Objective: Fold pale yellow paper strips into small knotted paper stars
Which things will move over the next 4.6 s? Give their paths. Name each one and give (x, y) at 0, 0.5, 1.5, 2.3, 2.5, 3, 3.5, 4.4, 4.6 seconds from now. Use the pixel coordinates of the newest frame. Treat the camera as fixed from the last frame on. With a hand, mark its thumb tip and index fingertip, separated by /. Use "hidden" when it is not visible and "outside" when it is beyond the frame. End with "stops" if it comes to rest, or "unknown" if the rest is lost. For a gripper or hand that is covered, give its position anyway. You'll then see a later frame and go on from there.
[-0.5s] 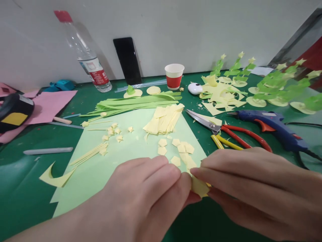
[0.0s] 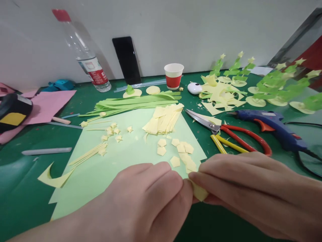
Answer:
pale yellow folded paper star: (199, 191) (192, 188) (199, 200) (210, 226) (208, 216) (197, 187) (192, 175) (201, 199) (199, 197)
left hand: (186, 185)/(173, 208) (179, 193)/(167, 215) (187, 193)/(175, 214) (199, 214)/(195, 237) (197, 206)/(192, 234) (196, 183)/(176, 197) (180, 178)/(174, 192) (203, 193)/(179, 206) (201, 190)/(175, 207)

